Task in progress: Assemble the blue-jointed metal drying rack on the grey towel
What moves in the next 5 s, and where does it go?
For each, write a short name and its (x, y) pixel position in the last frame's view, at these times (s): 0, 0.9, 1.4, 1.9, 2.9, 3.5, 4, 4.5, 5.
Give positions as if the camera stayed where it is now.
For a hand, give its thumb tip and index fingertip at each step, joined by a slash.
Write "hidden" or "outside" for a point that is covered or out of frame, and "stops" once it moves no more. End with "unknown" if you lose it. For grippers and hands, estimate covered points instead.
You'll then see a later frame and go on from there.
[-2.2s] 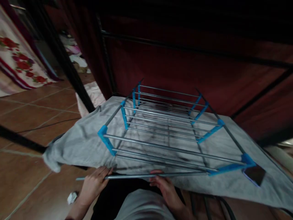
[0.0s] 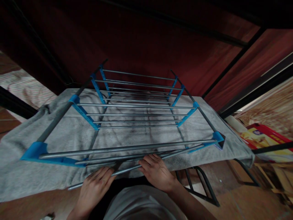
silver metal rod: (136, 167) (135, 166) (135, 166) (135, 165) (135, 165) (139, 163) (139, 158) (140, 158) (137, 161)
blue-jointed metal drying rack: (138, 114) (138, 114) (138, 114) (138, 114) (138, 114) (138, 114) (138, 114) (122, 127) (121, 127)
left hand: (112, 176)/(114, 173) (111, 175)/(112, 173) (111, 174)/(111, 172) (110, 173)/(112, 171) (111, 173)/(113, 171) (100, 175)/(106, 166) (59, 175)/(51, 166) (65, 170)/(66, 157) (61, 168)/(71, 161)
right hand: (140, 169)/(140, 168) (139, 169)/(139, 166) (140, 168)/(139, 165) (140, 168)/(139, 164) (141, 168)/(139, 164) (143, 168)/(139, 162) (142, 163)/(140, 155) (143, 164)/(140, 155) (129, 168)/(124, 157)

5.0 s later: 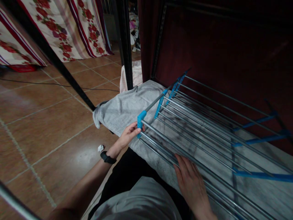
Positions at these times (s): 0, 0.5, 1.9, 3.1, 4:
silver metal rod: (185, 169) (184, 171) (184, 173) (183, 169) (183, 162)
left hand: (141, 130)/(143, 129) (141, 131)/(144, 128) (141, 135)/(139, 123) (146, 131)/(148, 128) (145, 131)/(149, 130)
right hand: (175, 168)/(175, 156) (155, 146)/(149, 136) (142, 137)/(142, 130) (144, 136)/(142, 128) (145, 133)/(142, 128)

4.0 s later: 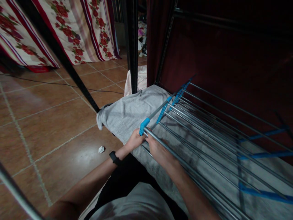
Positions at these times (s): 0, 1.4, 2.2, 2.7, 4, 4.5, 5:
silver metal rod: (184, 173) (185, 174) (185, 175) hidden (184, 175) (191, 179) (191, 179)
left hand: (147, 136)/(150, 135) (146, 136)/(150, 134) (149, 134)/(150, 136) (146, 136)/(148, 137) (148, 136)/(149, 137) (150, 137)/(149, 128) (138, 141)/(141, 139)

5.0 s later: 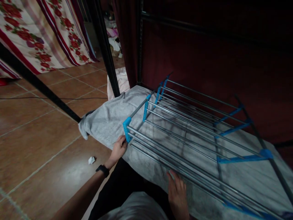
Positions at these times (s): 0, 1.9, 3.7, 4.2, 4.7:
blue-jointed metal drying rack: (185, 131) (183, 133) (182, 121) stops
right hand: (174, 186)/(168, 173) (176, 146)/(172, 140) (161, 126)/(159, 124) stops

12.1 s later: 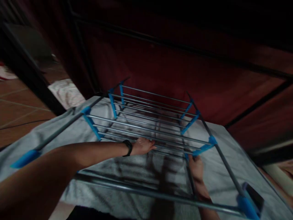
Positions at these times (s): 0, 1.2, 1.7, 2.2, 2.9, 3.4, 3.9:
blue-jointed metal drying rack: (149, 134) (148, 133) (147, 130) stops

